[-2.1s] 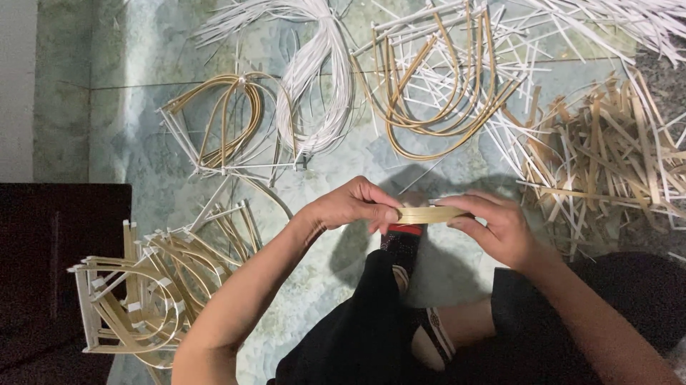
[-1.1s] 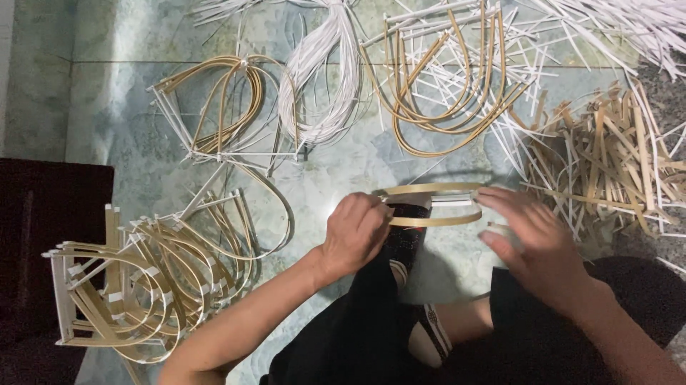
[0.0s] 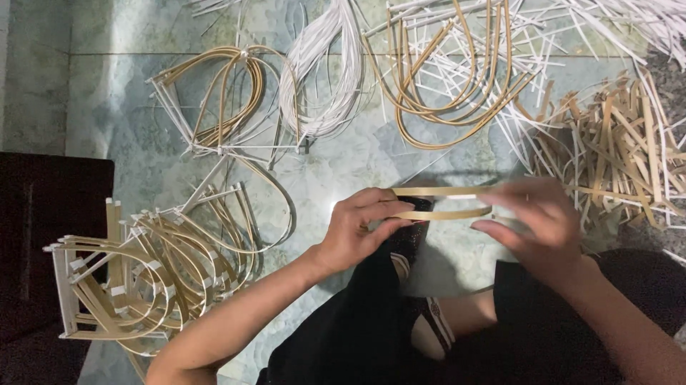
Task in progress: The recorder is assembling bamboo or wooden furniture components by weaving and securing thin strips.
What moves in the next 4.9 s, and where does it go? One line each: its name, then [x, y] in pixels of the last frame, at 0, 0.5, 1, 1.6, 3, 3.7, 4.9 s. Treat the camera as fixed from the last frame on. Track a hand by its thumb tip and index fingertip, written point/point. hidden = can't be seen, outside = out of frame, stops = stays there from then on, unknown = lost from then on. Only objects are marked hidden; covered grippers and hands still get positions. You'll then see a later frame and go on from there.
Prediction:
bent bamboo strip frame: [439, 204] [441, 205] [457, 209] [463, 207] [368, 170] [440, 216] [420, 229]
thin white binding strip: hidden hidden hidden hidden hidden outside [438, 320]
left hand: [405, 226]/[412, 209] [422, 216]/[433, 181] [432, 214]/[433, 219] [427, 212]/[444, 208] [324, 171]/[337, 168] [396, 217]/[402, 219] [415, 231]/[424, 232]
right hand: [471, 222]/[475, 207] [471, 214]/[469, 187] [471, 219]/[470, 189] [495, 200]/[488, 166] outside outside/[681, 343] [423, 226]/[422, 211]

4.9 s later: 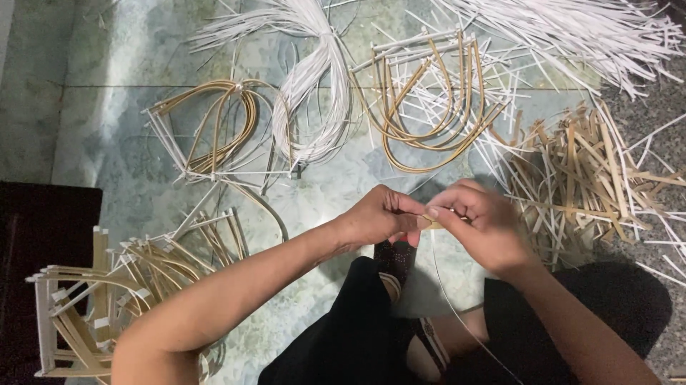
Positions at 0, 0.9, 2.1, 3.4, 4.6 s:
thin white binding strip: [450, 303] [510, 300] [436, 185] [450, 165] [434, 194]
left hand: [425, 224]/[433, 226] [426, 229]/[429, 231] [420, 224]/[422, 228] stops
right hand: [434, 217]/[433, 205] [436, 243]/[441, 235] [429, 244]/[423, 238] [490, 136]/[492, 151] [436, 190]/[439, 197]

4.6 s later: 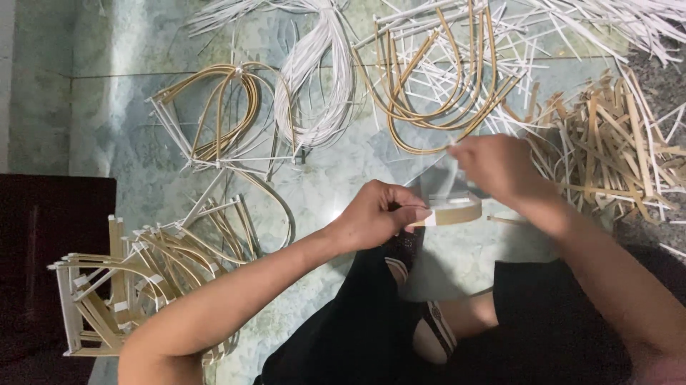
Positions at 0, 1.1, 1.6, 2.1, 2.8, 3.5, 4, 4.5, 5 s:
bent bamboo strip frame: [448, 213] [448, 217] [438, 208] [439, 218] [442, 214] [450, 217] [444, 210] [432, 221] [426, 216]
thin white binding strip: [445, 176] [409, 205] [423, 227] [390, 248] [424, 226] [447, 200] [433, 213] [426, 275] [410, 197]
left hand: [423, 212]/[427, 213] [427, 217]/[436, 203] [425, 210]/[424, 218] [419, 222]/[428, 223] [424, 213]/[423, 221] [436, 229]/[437, 217] [430, 222]/[438, 210] [429, 238]/[434, 225] [411, 233]/[409, 212]
right hand: [446, 172]/[450, 180] [436, 177]/[437, 179] [445, 209]/[443, 202] [432, 190]/[430, 192] [455, 187]/[463, 191] [452, 184]/[453, 187] [465, 208]/[466, 206] [434, 219]/[421, 205] [416, 201]/[411, 195]

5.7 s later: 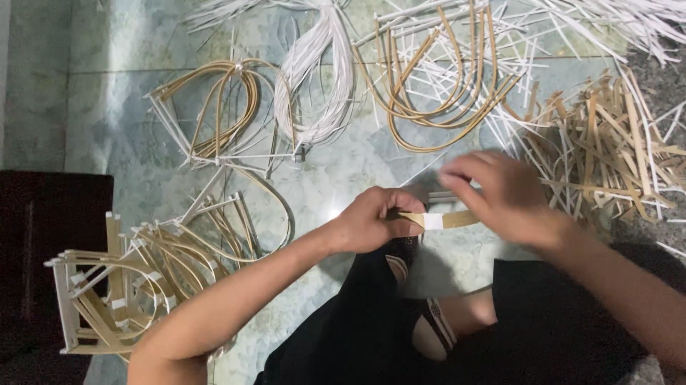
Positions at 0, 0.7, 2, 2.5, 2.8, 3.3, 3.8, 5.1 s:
thin white binding strip: [433, 214] [471, 185] [459, 168] [444, 189] [449, 189] [448, 186] [448, 191] [416, 207]
left hand: [417, 228]/[422, 217] [419, 227]/[431, 216] [423, 234]/[435, 214] [425, 228]/[430, 207] [424, 230]/[430, 212] [425, 230]/[433, 213] [427, 233]/[434, 214] [417, 247]/[424, 225]
right hand: [437, 195]/[448, 201] [440, 205]/[438, 199] [500, 111]/[489, 101] [444, 200]/[440, 191] [446, 196]/[444, 189] [444, 209]/[433, 193] [448, 219]/[439, 210] [455, 193]/[459, 196]

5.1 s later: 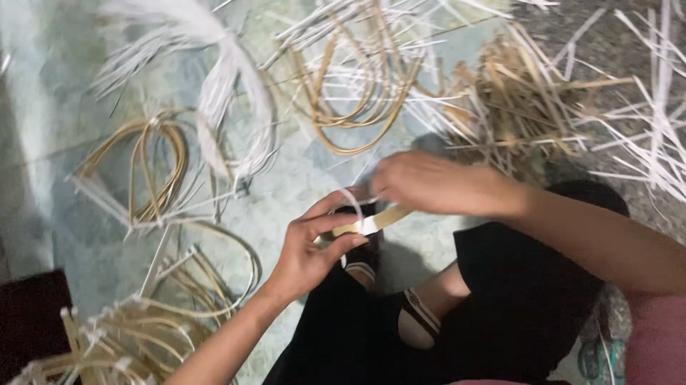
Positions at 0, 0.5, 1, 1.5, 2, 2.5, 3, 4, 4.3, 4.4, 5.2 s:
bent bamboo strip frame: [375, 220] [372, 217] [355, 205] [357, 197] [379, 212] [374, 225] [377, 222] [379, 223] [379, 223] [378, 222] [368, 207]
thin white binding strip: [357, 205] [350, 215] [316, 208] [313, 199] [360, 210] [350, 199] [351, 199] [358, 201] [359, 201] [360, 199] [354, 199]
teal-handled scissors: [602, 344] [602, 344] [602, 344] [596, 316] [532, 282] [419, 221] [427, 218] [422, 288] [415, 284] stops
left hand: [362, 243]/[363, 221] [347, 248]/[345, 226] [323, 234]/[322, 212] [322, 230]/[324, 208] [351, 233]/[349, 213] [361, 243]/[364, 222] [363, 242]/[368, 220] [364, 245]/[366, 223] [365, 244]/[367, 222] [365, 243]/[368, 221] [358, 230]/[361, 210]
right hand: [388, 182]/[392, 183] [513, 89]/[513, 90] [579, 302]/[595, 315] [581, 340]/[601, 326] [589, 240]/[600, 245] [431, 248]/[422, 205] [439, 240]/[431, 201] [430, 270]/[424, 306] [430, 270]/[422, 310] [423, 271]/[424, 308] [439, 274]/[418, 293]

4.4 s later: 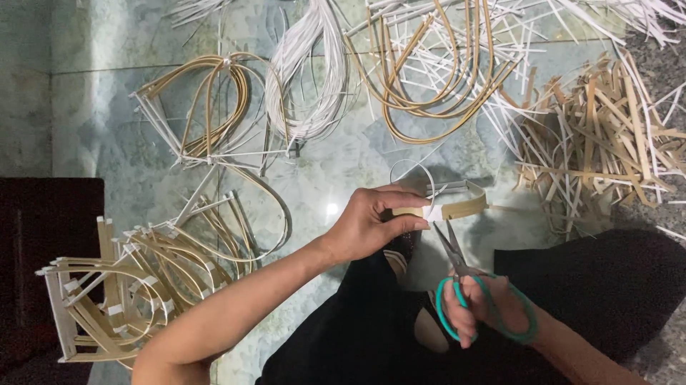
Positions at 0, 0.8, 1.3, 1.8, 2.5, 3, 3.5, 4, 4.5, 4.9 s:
bent bamboo strip frame: [442, 209] [436, 190] [434, 201] [431, 208] [433, 210] [431, 210] [428, 212] [427, 214] [429, 217] [424, 211]
thin white binding strip: [427, 180] [421, 178] [417, 171] [412, 183] [442, 178] [438, 178] [439, 181] [441, 188] [440, 196] [434, 189]
teal-handled scissors: [467, 282] [459, 285] [453, 243] stops
left hand: [422, 228]/[429, 205] [418, 213]/[425, 192] [415, 220]/[423, 198] [415, 228]/[423, 202] stops
right hand: [473, 272]/[459, 308] [490, 278]/[457, 292] [478, 214]/[474, 206] [438, 195]/[438, 185] [428, 198]/[425, 192] [431, 203]/[432, 198] [433, 211]/[438, 197] [428, 212]/[426, 206] [427, 218]/[426, 213] [437, 229]/[432, 219]

